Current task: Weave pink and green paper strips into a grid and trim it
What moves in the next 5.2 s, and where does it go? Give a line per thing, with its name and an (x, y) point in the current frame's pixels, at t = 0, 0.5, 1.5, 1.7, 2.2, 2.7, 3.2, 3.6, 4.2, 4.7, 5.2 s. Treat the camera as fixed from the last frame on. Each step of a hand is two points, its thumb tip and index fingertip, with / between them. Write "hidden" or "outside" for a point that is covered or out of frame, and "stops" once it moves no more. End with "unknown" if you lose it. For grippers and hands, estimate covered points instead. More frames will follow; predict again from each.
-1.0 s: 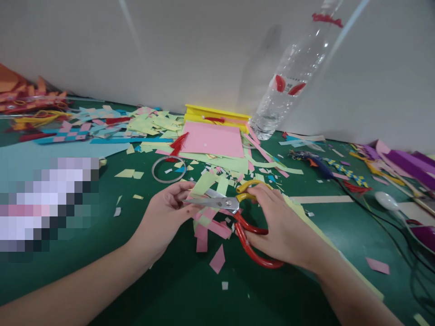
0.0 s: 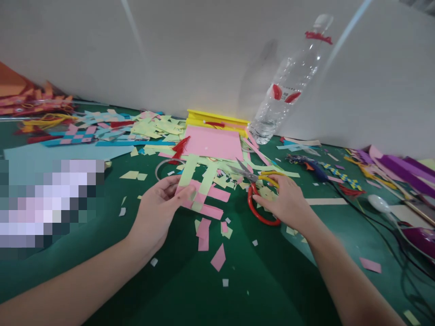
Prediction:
pink and green woven paper grid: (195, 192) (198, 197) (200, 198) (200, 198) (201, 204) (203, 217) (199, 232) (203, 225) (203, 213) (206, 207) (207, 207)
left hand: (197, 185)/(188, 177) (199, 188)/(192, 179) (202, 192)/(196, 185) (201, 191)/(195, 181) (202, 192)/(190, 170) (198, 189)/(198, 173) (201, 197)/(203, 180) (200, 198)/(202, 180) (203, 204)/(206, 188) (200, 201)/(204, 196) (199, 202)/(203, 201)
right hand: (254, 195)/(267, 178) (235, 197)/(234, 185) (241, 171)/(238, 175) (239, 175)/(240, 183) (237, 184)/(234, 171) (235, 198)/(226, 195) (218, 210)/(208, 204) (216, 213)/(206, 204) (220, 206)/(213, 196) (219, 204)/(216, 193) (220, 207)/(216, 207)

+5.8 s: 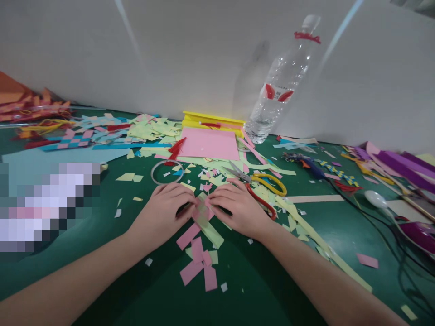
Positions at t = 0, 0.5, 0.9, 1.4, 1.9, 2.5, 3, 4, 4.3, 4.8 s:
pink and green woven paper grid: (202, 211) (202, 212) (202, 211) (202, 212) (202, 211) (202, 211) (201, 217) (205, 221) (204, 222) (210, 205)
left hand: (196, 207)/(198, 206) (193, 203)/(195, 201) (194, 203)/(196, 202) (194, 204)/(198, 201) (194, 203)/(199, 202) (192, 202)/(199, 198) (195, 206)/(202, 198) (200, 205)/(202, 192) (200, 205)/(203, 193) (199, 202)/(198, 193)
right hand: (213, 208)/(208, 208) (212, 208)/(208, 208) (213, 208)/(205, 204) (214, 208)/(204, 205) (214, 209)/(204, 207) (214, 208)/(205, 209) (213, 210)/(205, 211) (210, 209)/(203, 204) (209, 211)/(202, 207) (218, 196)/(214, 191)

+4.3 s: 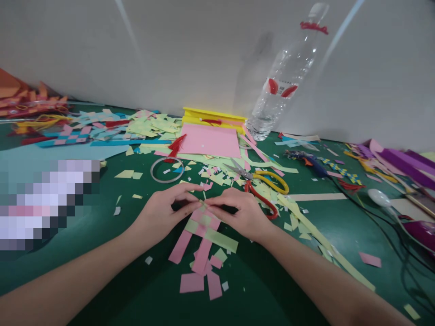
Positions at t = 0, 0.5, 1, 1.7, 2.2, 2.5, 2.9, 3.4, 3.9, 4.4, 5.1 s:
pink and green woven paper grid: (205, 220) (211, 203) (210, 203) (206, 204) (210, 195) (212, 202) (211, 207) (209, 212) stops
thin roll of tape: (167, 170) (167, 170) (167, 170) (167, 170) (167, 170) (168, 170) (171, 168) (193, 183) (197, 181) (188, 185) (188, 189)
left hand: (201, 203)/(204, 191) (200, 200)/(199, 191) (200, 201)/(200, 199) (197, 196)/(197, 197) (189, 184)/(191, 184) (176, 181)/(177, 171) (173, 177)/(179, 171) (195, 195)/(195, 185) (197, 198)/(196, 198) (200, 202)/(200, 201) (200, 208)/(199, 209)
right hand: (210, 209)/(203, 205) (219, 194)/(215, 189) (219, 194)/(216, 190) (217, 196)/(214, 192) (222, 189)/(218, 185) (223, 191)/(214, 190) (222, 193)/(211, 191) (207, 222)/(194, 192) (215, 210)/(205, 184) (213, 209)/(202, 194) (215, 206)/(208, 206)

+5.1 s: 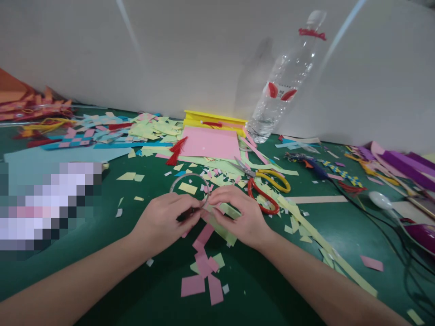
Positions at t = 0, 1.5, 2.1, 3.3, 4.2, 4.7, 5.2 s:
pink and green woven paper grid: (210, 216) (210, 216) (210, 216) (210, 217) (204, 208) stops
thin roll of tape: (190, 191) (193, 199) (185, 175) stops
left hand: (201, 211)/(200, 211) (197, 216)/(195, 226) (187, 191)/(191, 179) (201, 217)/(209, 217) (202, 220)/(201, 220) (202, 220)/(209, 219) (201, 219)/(203, 221)
right hand: (215, 208)/(209, 208) (211, 212)/(208, 222) (217, 202)/(211, 194) (217, 205)/(208, 192) (217, 219)/(209, 195) (216, 216)/(206, 199) (222, 200)/(217, 182)

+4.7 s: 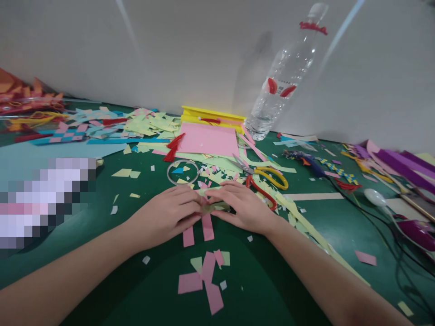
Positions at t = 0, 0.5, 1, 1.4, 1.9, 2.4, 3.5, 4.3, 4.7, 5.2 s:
pink and green woven paper grid: (201, 206) (198, 205) (197, 207) (197, 207) (196, 207) stops
left hand: (199, 217)/(206, 216) (199, 216)/(201, 218) (196, 213)/(202, 212) (196, 213)/(204, 210) (196, 212)/(205, 207) (196, 211)/(206, 202) (195, 211)/(198, 215) (195, 211)/(200, 211) (194, 199)/(198, 200) (185, 184)/(182, 186)
right hand: (213, 213)/(204, 196) (220, 197)/(215, 179) (224, 202)/(215, 193) (222, 204)/(213, 195) (225, 194)/(222, 191) (207, 198)/(209, 206) (203, 202)/(212, 188) (211, 204)/(199, 196) (215, 200)/(205, 187) (215, 200)/(204, 193)

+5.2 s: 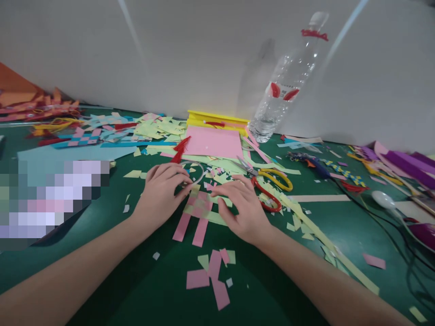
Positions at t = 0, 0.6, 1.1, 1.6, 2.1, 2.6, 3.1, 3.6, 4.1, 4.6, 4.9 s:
thin roll of tape: (188, 173) (196, 180) (196, 184) (199, 193) (199, 197) (202, 199) (203, 201) (184, 175) (179, 180) stops
left hand: (192, 185)/(189, 187) (201, 193)/(200, 195) (205, 200)/(203, 204) (203, 207)/(203, 211) (202, 211)/(195, 218) (201, 215)/(193, 221) (199, 218)/(192, 224) (192, 189)/(189, 191) (203, 207)/(207, 209) (203, 212)/(208, 214) (205, 215)/(209, 212)
right hand: (221, 200)/(210, 193) (214, 208)/(204, 192) (218, 201)/(211, 192) (213, 202)/(212, 206) (215, 206)/(211, 213) (215, 210)/(211, 217) (212, 218)/(209, 224) (222, 199)/(219, 194) (212, 226)/(211, 209) (216, 224)/(208, 203) (216, 219)/(208, 202)

